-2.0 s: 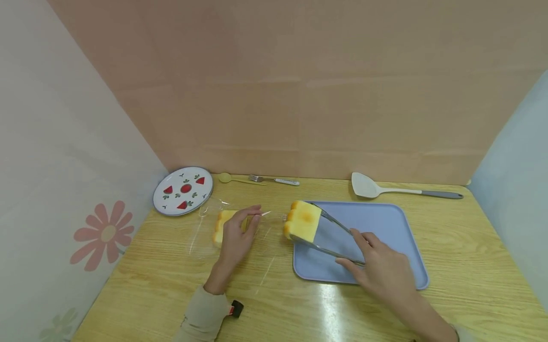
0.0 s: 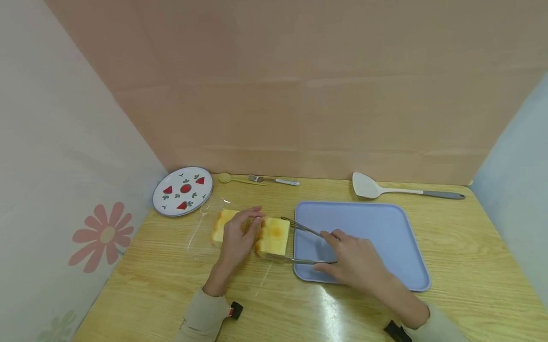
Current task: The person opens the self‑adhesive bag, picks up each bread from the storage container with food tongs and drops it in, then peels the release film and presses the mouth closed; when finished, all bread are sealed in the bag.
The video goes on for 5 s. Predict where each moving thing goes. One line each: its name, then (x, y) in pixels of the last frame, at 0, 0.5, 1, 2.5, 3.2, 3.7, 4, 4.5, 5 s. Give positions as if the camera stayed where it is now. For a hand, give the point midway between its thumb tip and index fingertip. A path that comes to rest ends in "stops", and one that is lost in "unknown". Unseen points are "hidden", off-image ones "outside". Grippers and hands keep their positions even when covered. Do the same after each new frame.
metal food tongs: (316, 247) (315, 247) (313, 247) (306, 244) (305, 246) (303, 247) (302, 247) stops
thick yellow bread slice: (273, 237) (270, 235) (268, 234) (260, 234) stops
right hand: (323, 255) (320, 254) (318, 254) (308, 250) (308, 252) (306, 253) (305, 252) (301, 252) (300, 253)

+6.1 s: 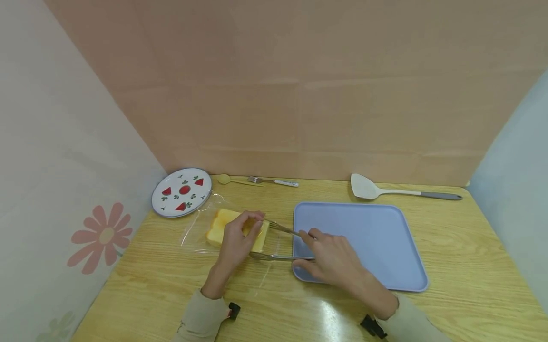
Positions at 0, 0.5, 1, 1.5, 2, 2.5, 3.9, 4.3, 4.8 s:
metal food tongs: (298, 246) (300, 246) (310, 246) (326, 246) (349, 242) (375, 243) (446, 250) (457, 251) (459, 255)
right hand: (301, 252) (304, 251) (315, 253) (332, 251) (357, 247) (385, 249) (464, 255) (473, 258) (472, 266)

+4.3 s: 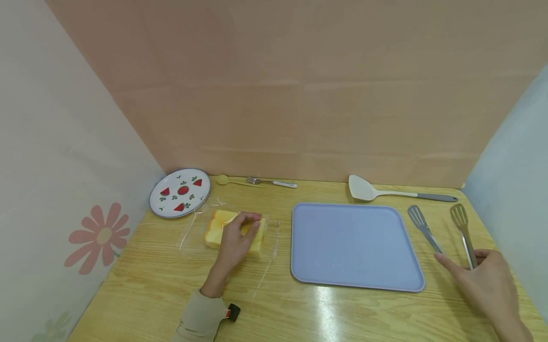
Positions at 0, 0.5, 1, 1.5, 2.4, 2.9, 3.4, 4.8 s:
thick yellow bread slice: (256, 238) (256, 238) (256, 238) (256, 238) (256, 238) (256, 238) (249, 239) (253, 212)
thick yellow bread slice: (218, 228) (218, 228) (218, 228) (218, 228) (218, 228) (218, 228) (210, 235) (249, 245)
clear self-adhesive plastic bag: (228, 233) (228, 233) (228, 233) (227, 234) (227, 236) (228, 237) (228, 240) (253, 229)
left hand: (263, 223) (263, 223) (263, 223) (263, 223) (254, 207) (256, 214) (256, 218) (232, 200)
right hand: (468, 259) (467, 266) (470, 268) (480, 252) (459, 233) (447, 236) (440, 237) (326, 248)

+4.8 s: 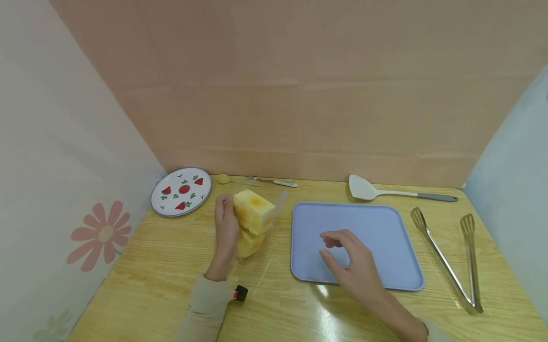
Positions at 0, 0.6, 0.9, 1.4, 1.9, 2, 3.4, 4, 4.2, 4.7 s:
left hand: (233, 198) (233, 201) (235, 201) (237, 200) (237, 195) (239, 197) (214, 196) (208, 195) stops
right hand: (326, 247) (285, 221) (282, 213) (284, 213) (287, 214) (286, 214) (286, 215) (291, 212) (293, 210) (291, 214)

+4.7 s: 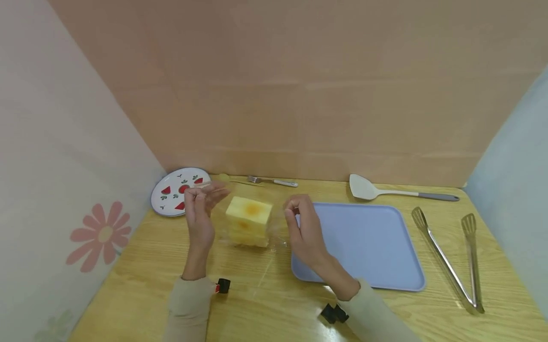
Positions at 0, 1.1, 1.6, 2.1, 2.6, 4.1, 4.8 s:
thick yellow bread slice: (248, 216) (248, 227) (250, 226) (251, 226) (250, 224) hidden (256, 229)
thick yellow bread slice: (248, 239) (248, 252) (248, 252) (250, 253) (258, 258) (262, 262) (262, 262)
clear self-adhesive plastic bag: (248, 223) (248, 235) (249, 235) (251, 237) (263, 243) (268, 256) (270, 252)
left hand: (206, 195) (205, 200) (202, 200) (209, 193) (257, 204) (276, 215) (270, 216)
right hand: (291, 214) (274, 211) (281, 210) (284, 207) (282, 209) (277, 220) (272, 222)

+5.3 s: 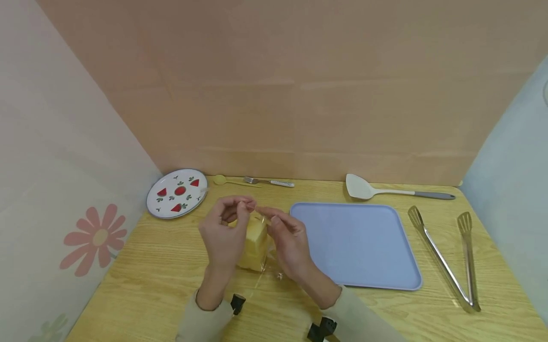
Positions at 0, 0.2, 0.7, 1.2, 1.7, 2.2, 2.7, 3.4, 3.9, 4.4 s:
thin clear release film strip: (256, 210) (239, 204) (204, 198) (184, 194) (157, 201) (154, 199) (158, 207) hidden hidden hidden
left hand: (247, 203) (224, 196) (188, 190) (157, 190) (114, 202) (96, 207) (122, 201) (149, 229) (144, 236) (142, 220)
right hand: (271, 215) (277, 212) (281, 208) stops

